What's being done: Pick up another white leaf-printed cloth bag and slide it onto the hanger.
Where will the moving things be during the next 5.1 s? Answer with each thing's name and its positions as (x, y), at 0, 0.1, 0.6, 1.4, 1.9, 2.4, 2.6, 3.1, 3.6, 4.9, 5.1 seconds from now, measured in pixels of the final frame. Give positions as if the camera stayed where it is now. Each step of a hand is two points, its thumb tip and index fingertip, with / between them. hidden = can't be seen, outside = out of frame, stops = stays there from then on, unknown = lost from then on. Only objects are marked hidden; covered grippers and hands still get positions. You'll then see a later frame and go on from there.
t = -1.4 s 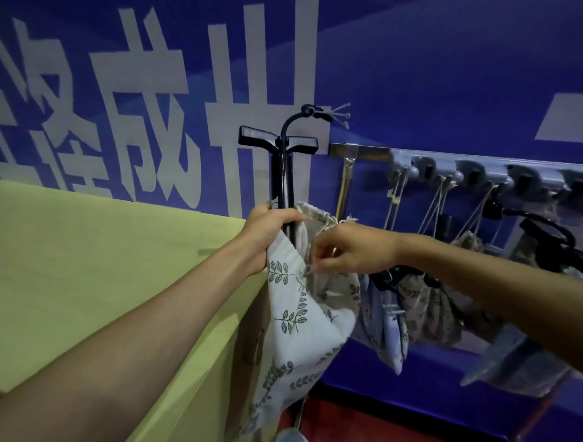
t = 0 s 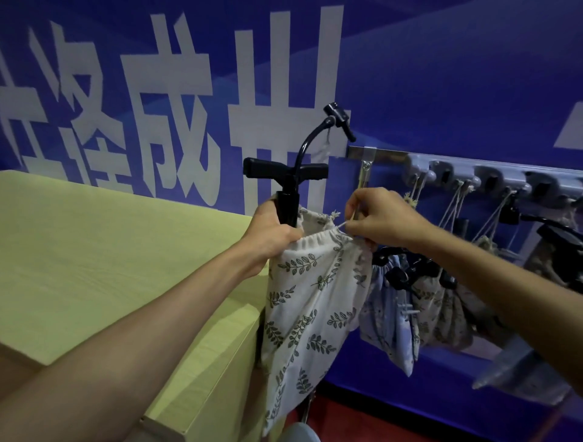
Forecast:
white leaf-printed drawstring bag: (312, 314) (312, 311) (311, 317) (319, 334) (316, 327) (335, 334) (339, 346) (340, 371) (409, 363) outside outside
black hand air pump with hose: (288, 193) (292, 194) (283, 198) (277, 218) (271, 221) (290, 234) (299, 234) (311, 237) (325, 235) outside outside
left hand: (301, 232)/(300, 210) (303, 234)/(306, 211) (295, 242)/(299, 217) (310, 232)/(305, 239) (305, 234)/(297, 239) (288, 237)/(286, 251) (309, 244)/(314, 226) (356, 257)/(353, 265) (375, 233)/(385, 238) outside outside
right hand: (345, 225)/(347, 220) (331, 219)/(344, 213) (327, 234)/(325, 233) (335, 233)/(332, 245) (324, 211)/(333, 230) (307, 216)/(309, 226) (309, 214)/(307, 228) (339, 214)/(341, 227) (361, 193)/(370, 218) outside outside

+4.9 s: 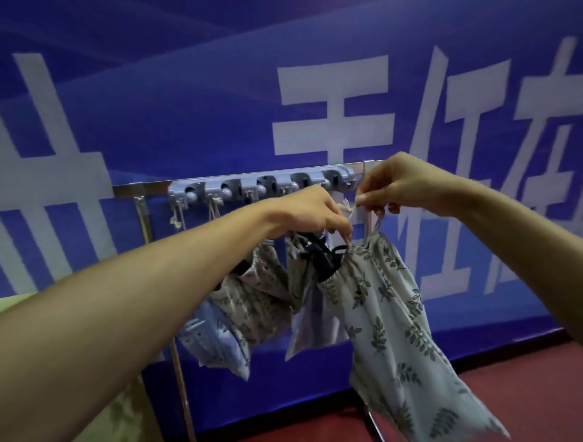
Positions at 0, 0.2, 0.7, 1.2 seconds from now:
white leaf-printed drawstring bag: (396, 337) (402, 307) (364, 258) (349, 271)
black hand air pump with hose: (323, 260) (335, 250) (340, 227) (344, 231)
left hand: (353, 227)/(350, 237) (359, 214)/(360, 222) (339, 193)/(343, 201) (342, 200)/(345, 204)
right hand: (355, 200)/(356, 204) (362, 191)/(364, 193) (356, 176)/(359, 178) (358, 188)/(356, 190)

